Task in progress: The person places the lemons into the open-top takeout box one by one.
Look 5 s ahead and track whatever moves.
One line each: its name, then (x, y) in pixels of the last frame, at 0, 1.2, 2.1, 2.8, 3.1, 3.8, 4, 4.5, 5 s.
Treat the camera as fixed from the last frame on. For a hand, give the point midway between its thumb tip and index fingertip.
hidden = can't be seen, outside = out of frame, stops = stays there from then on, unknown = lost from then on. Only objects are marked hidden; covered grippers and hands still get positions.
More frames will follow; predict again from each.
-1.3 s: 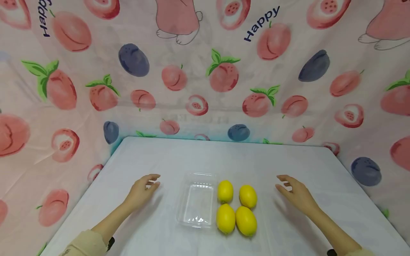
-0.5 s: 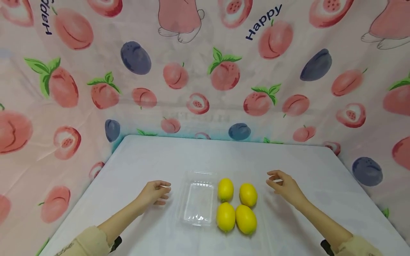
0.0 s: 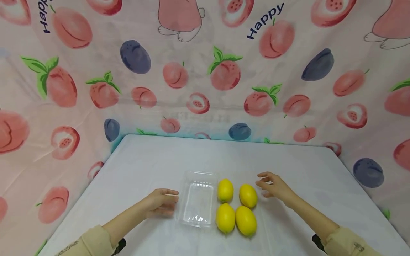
yellow lemon: (248, 196) (248, 196) (248, 195) (250, 187) (248, 184) (241, 180) (237, 179) (219, 182) (207, 185)
right hand: (258, 180) (250, 186) (247, 188) (250, 179) (249, 176) (243, 171) (238, 171) (219, 173) (206, 176)

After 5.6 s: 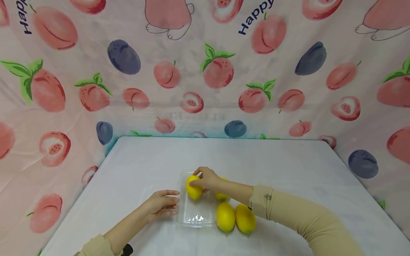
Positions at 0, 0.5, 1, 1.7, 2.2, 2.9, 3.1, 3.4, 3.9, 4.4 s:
right hand: (193, 180) (194, 181) (195, 181) (209, 172) (222, 169) (237, 178) (236, 178) (233, 179) (226, 180) (224, 182)

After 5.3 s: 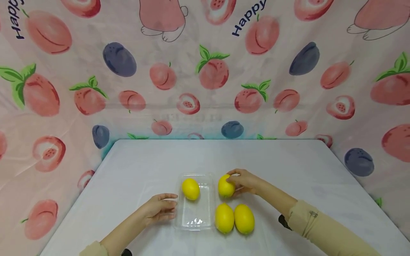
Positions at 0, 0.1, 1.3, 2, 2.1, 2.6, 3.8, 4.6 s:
yellow lemon: (226, 186) (226, 184) (215, 175) (205, 179) (204, 180) (202, 183) (203, 187) (203, 188)
right hand: (227, 177) (227, 176) (216, 165) (204, 171) (203, 172) (199, 176) (198, 185) (200, 189)

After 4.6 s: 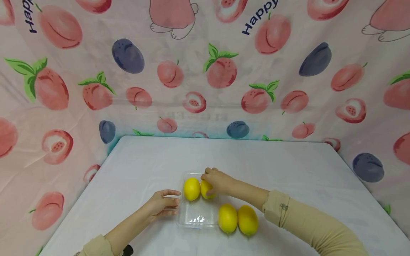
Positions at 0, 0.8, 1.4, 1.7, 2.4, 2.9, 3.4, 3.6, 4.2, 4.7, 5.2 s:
yellow lemon: (248, 220) (248, 220) (248, 220) (248, 220) (248, 220) (248, 220) (248, 220) (248, 220) (250, 217) (250, 207) (241, 199)
right hand: (205, 188) (210, 188) (226, 185) (236, 186) (247, 201) (249, 206) (244, 211) (244, 210) (247, 209) (247, 198) (237, 191)

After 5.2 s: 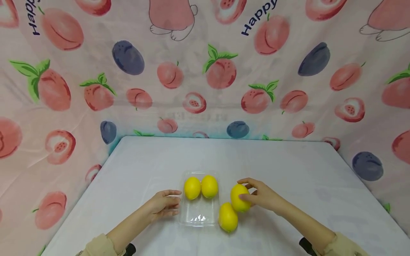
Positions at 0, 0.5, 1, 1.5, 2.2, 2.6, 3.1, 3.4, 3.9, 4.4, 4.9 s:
yellow lemon: (241, 198) (225, 196) (211, 197) (203, 200) (198, 204) (197, 207) (192, 209) stops
right hand: (238, 190) (223, 187) (209, 190) (200, 193) (195, 198) (194, 201) (192, 203) (192, 203) (194, 202) (197, 201) (205, 197)

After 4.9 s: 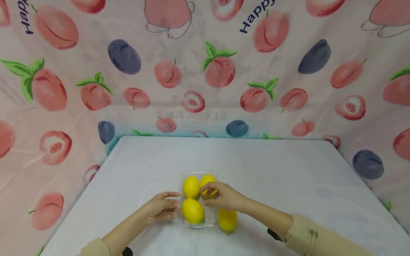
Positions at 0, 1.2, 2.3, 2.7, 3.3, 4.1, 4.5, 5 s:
yellow lemon: (227, 219) (227, 219) (227, 219) (228, 218) (226, 219) (233, 213) (234, 208) (231, 201)
right hand: (204, 197) (230, 195) (232, 208) (229, 210) (226, 209) (234, 202) (234, 196) (231, 190)

